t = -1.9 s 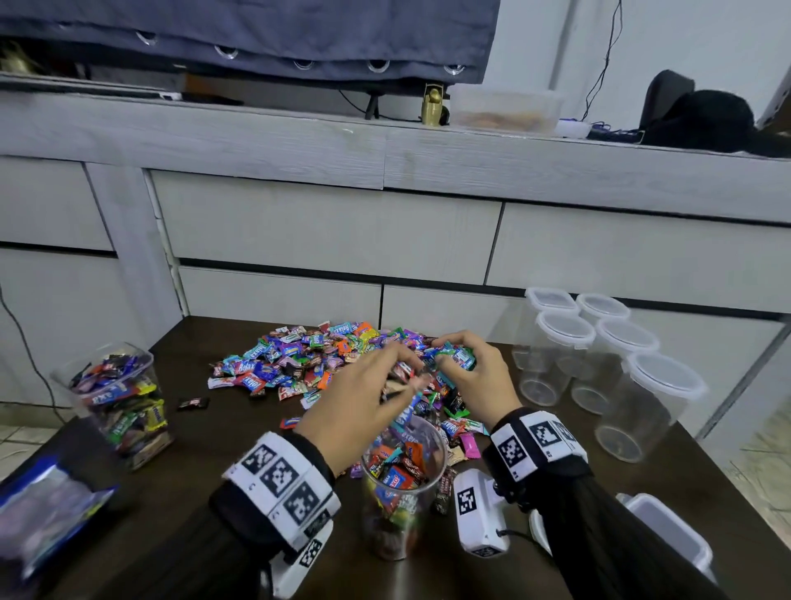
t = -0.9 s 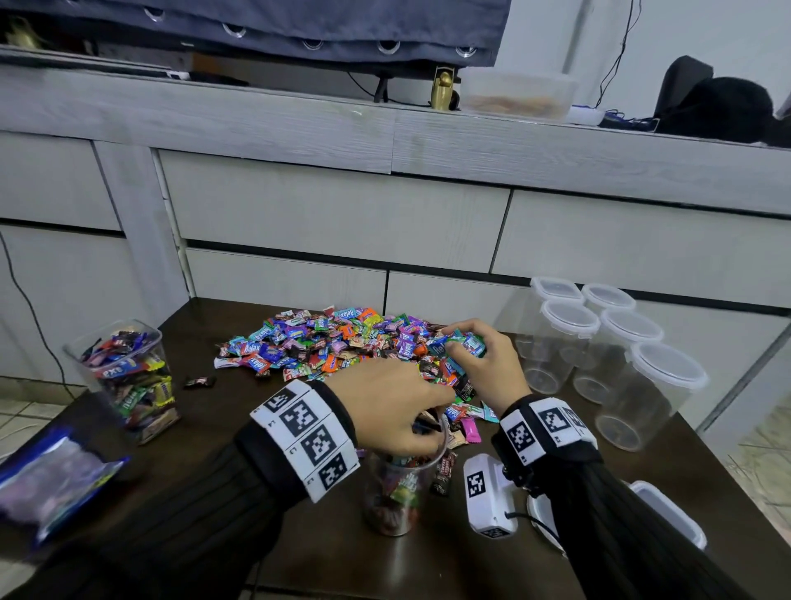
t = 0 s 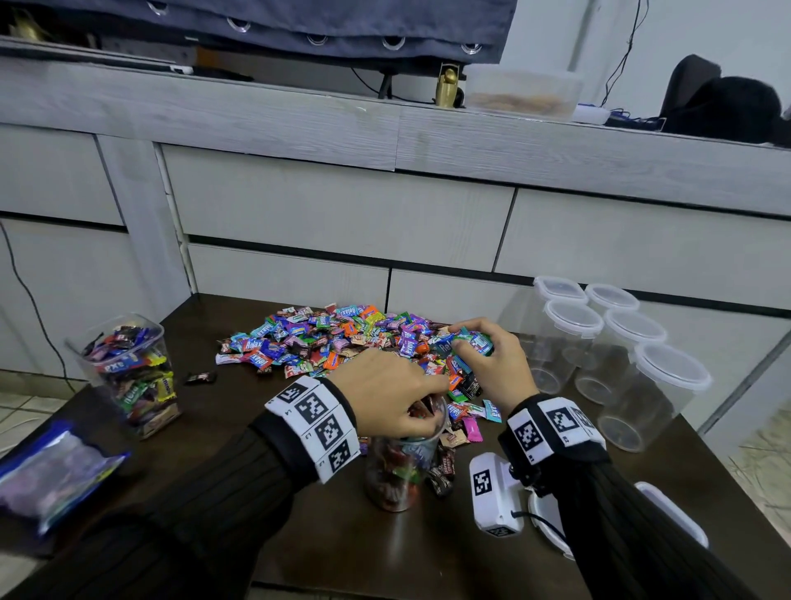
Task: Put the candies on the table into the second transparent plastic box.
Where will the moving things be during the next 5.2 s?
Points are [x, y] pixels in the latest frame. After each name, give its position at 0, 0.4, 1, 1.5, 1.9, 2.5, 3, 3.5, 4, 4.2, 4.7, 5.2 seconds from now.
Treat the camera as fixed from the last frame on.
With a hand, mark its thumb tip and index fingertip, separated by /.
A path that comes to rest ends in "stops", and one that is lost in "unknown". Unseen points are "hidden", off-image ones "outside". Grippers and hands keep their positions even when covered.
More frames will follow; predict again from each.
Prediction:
round clear plastic container: [399, 460] [399, 460] [399, 460] [399, 460] [402, 441] stops
handful of wrapped candies: [421, 407] [418, 412] [413, 424] [413, 424] hidden hidden hidden hidden hidden hidden hidden hidden
handful of wrapped candies: [472, 343] [477, 340] [478, 341] [482, 333] [432, 361] [413, 392] [408, 411] hidden hidden hidden hidden hidden
left hand: [443, 409]/[433, 390] [437, 403]/[434, 390] [453, 380]/[428, 393] [431, 368]/[443, 378] [419, 454]/[397, 337] [430, 455]/[406, 348] [429, 456]/[402, 351] [423, 457]/[404, 349] [422, 460]/[404, 351] [422, 459]/[402, 348] [424, 461]/[404, 353] [420, 462]/[404, 359]
right hand: [455, 340]/[450, 333] [458, 338]/[453, 331] [460, 339]/[455, 332] [462, 326]/[459, 321] [419, 355]/[414, 348] [393, 384]/[393, 384] [423, 360]/[420, 343] [395, 407]/[381, 388] [386, 416]/[381, 406] [395, 398]/[385, 399] [428, 490]/[422, 439] [446, 457]/[432, 441]

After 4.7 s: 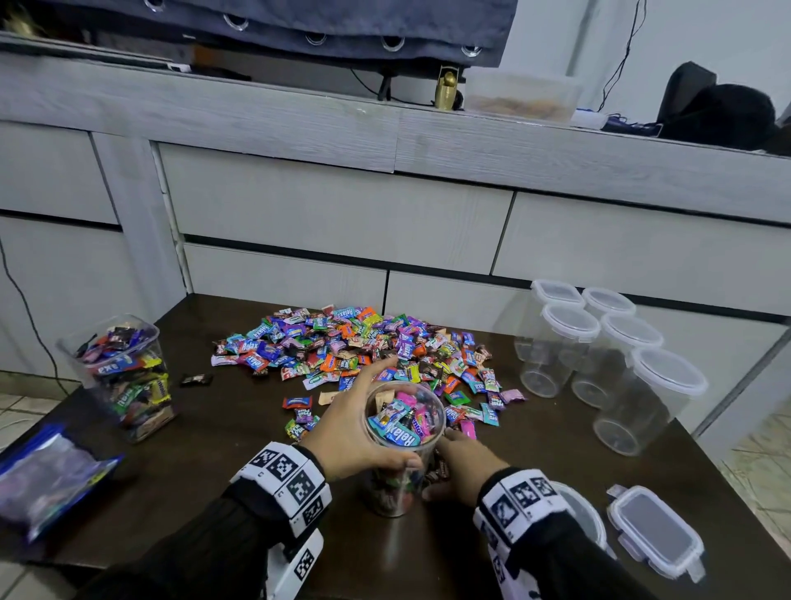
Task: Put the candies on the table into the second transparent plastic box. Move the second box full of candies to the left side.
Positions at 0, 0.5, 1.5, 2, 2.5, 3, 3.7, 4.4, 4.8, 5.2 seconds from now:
round clear plastic container: [399, 445] [399, 447] [398, 448] [397, 449] [398, 451] [394, 452] [335, 472] [136, 437] [122, 413] [123, 412]
few wrapped candies: [439, 470] [439, 466] [435, 466] [436, 467] [442, 365] [402, 412] hidden hidden hidden hidden
left hand: [422, 465]/[402, 357] [419, 466]/[403, 362] [418, 466]/[407, 368] [418, 467]/[406, 370] [418, 463]/[408, 368] [418, 462]/[406, 369] [351, 468]/[379, 390] [189, 425]/[172, 353] [165, 411]/[158, 338] [203, 374]/[177, 323]
right hand: [425, 494]/[419, 442] [443, 461]/[429, 444] [425, 474]/[412, 450] [434, 473]/[413, 458] [427, 381]/[421, 371] [397, 412]/[386, 400] [445, 435]/[444, 419] [423, 464]/[427, 437] [424, 464]/[426, 438] [455, 419]/[453, 402]

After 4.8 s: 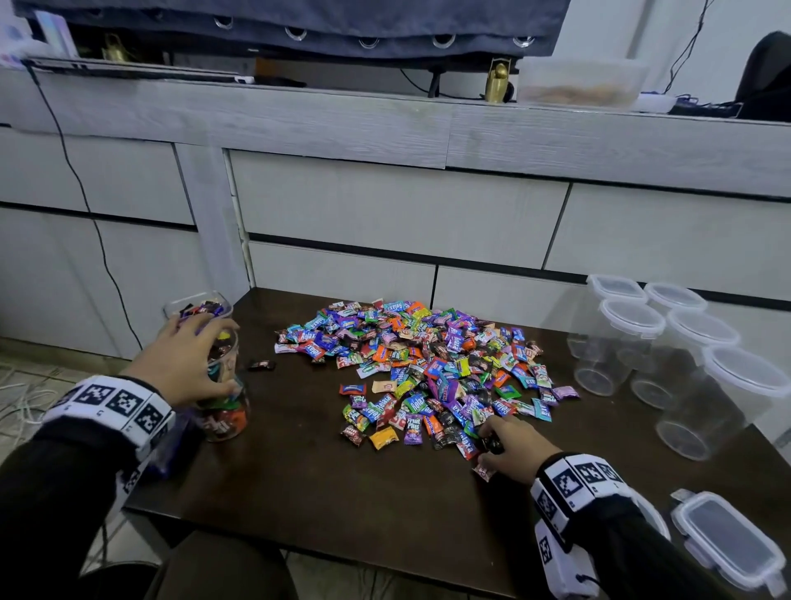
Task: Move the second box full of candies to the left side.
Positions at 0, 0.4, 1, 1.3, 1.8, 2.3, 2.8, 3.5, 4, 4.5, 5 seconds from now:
round clear plastic container: [716, 408] [716, 408] [704, 410] [674, 410] [540, 448] [471, 446] [470, 443] [471, 443] [486, 447] stops
round clip-on plastic lid: [748, 371] [748, 371] [727, 363] [693, 368] [551, 406] [476, 404] [479, 402] [480, 404] [502, 407] [497, 405] [496, 402]
left hand: [241, 390]/[234, 325] [274, 358]/[251, 312] [434, 470]/[413, 403] [432, 470]/[412, 409] [431, 469]/[413, 410] [432, 482]/[433, 389] [461, 458]/[475, 375] [477, 463]/[480, 384] [486, 458]/[474, 383] [498, 463]/[490, 378] [514, 459]/[487, 379]
right hand: [475, 454]/[477, 429] [508, 411]/[506, 395] [687, 386]/[739, 357] [664, 396]/[701, 361] [538, 458]/[541, 387] [467, 450]/[463, 380] [473, 371]/[476, 365] [503, 366]/[503, 375] [482, 382]/[488, 378] [501, 346]/[515, 383] [489, 360]/[509, 393]

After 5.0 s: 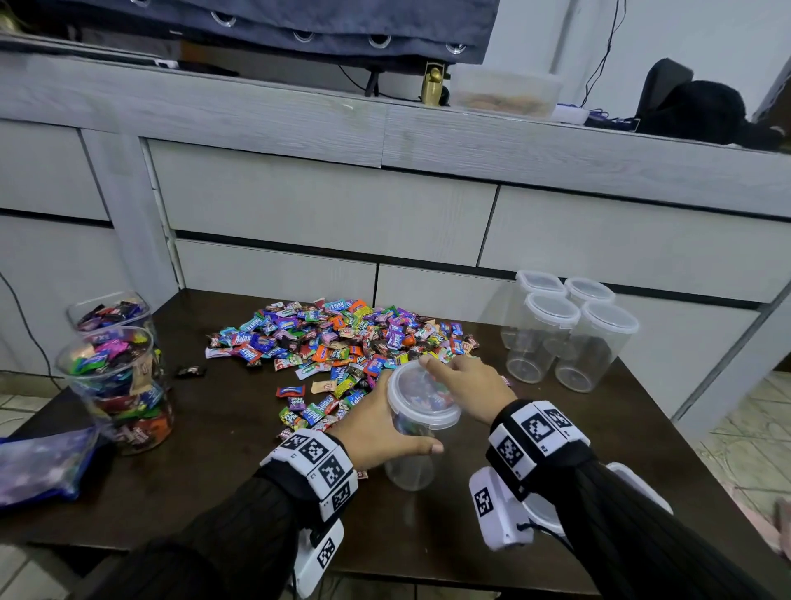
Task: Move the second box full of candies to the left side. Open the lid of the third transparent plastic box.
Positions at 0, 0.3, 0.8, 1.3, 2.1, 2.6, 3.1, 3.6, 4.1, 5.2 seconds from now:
round clear plastic container: [417, 433] [424, 437] [417, 446] [409, 422] [405, 435] [418, 438] [423, 452] [427, 458] stops
round clip-on plastic lid: [424, 395] [433, 399] [425, 407] [414, 386] [404, 388] [502, 372] [539, 486] hidden hidden hidden
left hand: [443, 447]/[419, 373] [435, 452]/[412, 383] [436, 457]/[422, 378] [440, 431]/[397, 371] [425, 435]/[398, 370] [441, 465]/[415, 391] [396, 418]/[400, 382] [361, 457]/[323, 385] [380, 423]/[359, 357] [382, 368]/[369, 356]
right hand: [421, 355]/[442, 385] [425, 351]/[457, 380] [407, 367]/[421, 373] [425, 358]/[445, 385] [380, 406]/[386, 355] [476, 377]/[489, 345] [499, 480]/[515, 423] [428, 431]/[467, 373] [406, 405]/[436, 348] [405, 368]/[410, 350]

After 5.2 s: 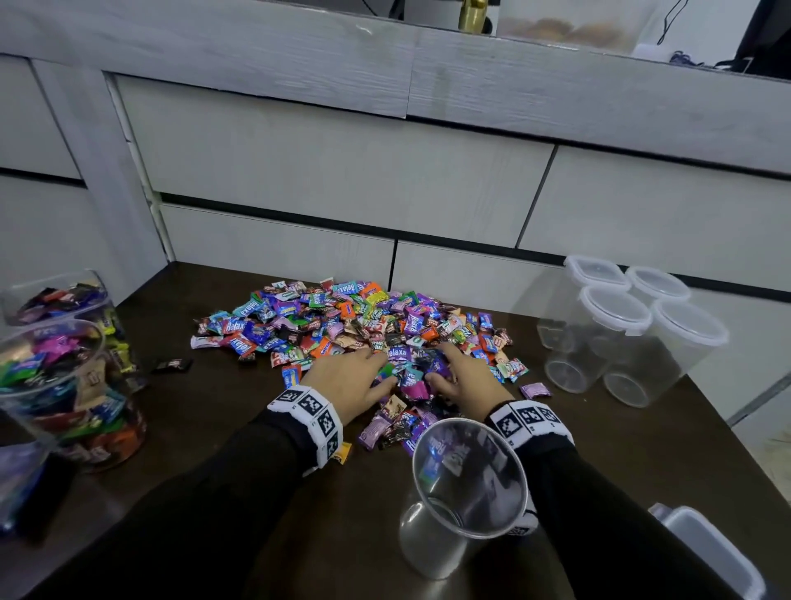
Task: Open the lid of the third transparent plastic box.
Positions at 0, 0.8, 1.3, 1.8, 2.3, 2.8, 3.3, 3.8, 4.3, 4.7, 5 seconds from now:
round clear plastic container: [457, 497] [457, 497] [457, 497] [457, 497] [457, 497] [457, 497] [457, 497] [452, 487] [428, 484] stops
handful of wrapped candies: [377, 372] [450, 309] [515, 422] [496, 446] [498, 442] [497, 458] [490, 470] [428, 577] [428, 577] [428, 577] hidden
handful of wrapped candies: [435, 369] [521, 340] [555, 364] [561, 360] [564, 353] [571, 355] [568, 345] [545, 359] [450, 437] [439, 457] [447, 457]
left hand: [398, 372]/[383, 354] [478, 297]/[458, 338] [543, 410]/[533, 429] [521, 440]/[510, 433] [498, 439]/[494, 420] [491, 457]/[498, 449] [514, 478]/[511, 452] [479, 555]/[480, 390] [464, 521]/[452, 383] [461, 520]/[458, 385] [463, 525]/[455, 393]
right hand: [427, 373]/[432, 349] [494, 335]/[495, 329] [519, 357]/[518, 347] [523, 348]/[527, 344] [529, 340]/[531, 337] [535, 340]/[538, 335] [531, 327]/[533, 321] [511, 350]/[509, 340] [432, 427]/[424, 398] [438, 447]/[415, 423] [445, 452]/[417, 435]

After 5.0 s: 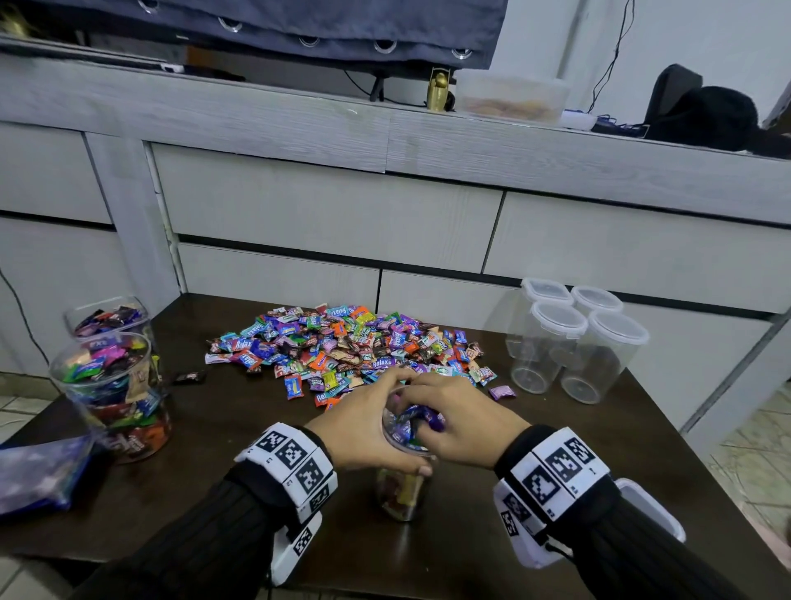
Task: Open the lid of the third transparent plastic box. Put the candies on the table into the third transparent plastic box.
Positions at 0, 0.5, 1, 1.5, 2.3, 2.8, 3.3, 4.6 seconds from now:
handful of wrapped candies: [418, 421] [419, 425] [407, 468] [407, 468] [407, 468] [407, 468] [407, 468] hidden
handful of wrapped candies: hidden hidden hidden hidden hidden [357, 379] [359, 372] [425, 411]
handful of wrapped candies: hidden hidden hidden hidden hidden [407, 377] [425, 367] [452, 355]
left hand: [431, 472]/[425, 378] [428, 477]/[420, 394] [302, 344]/[278, 341] [270, 359]/[215, 355] [363, 417]/[350, 369] [363, 395]/[363, 372] [367, 372]/[361, 367] [440, 418]/[434, 391]
right hand: [417, 420]/[396, 409] [400, 419]/[395, 407] [423, 426]/[454, 369] [427, 416]/[452, 368] [379, 425]/[385, 370] [402, 399]/[398, 378] [437, 382]/[428, 363] [456, 370]/[450, 354]

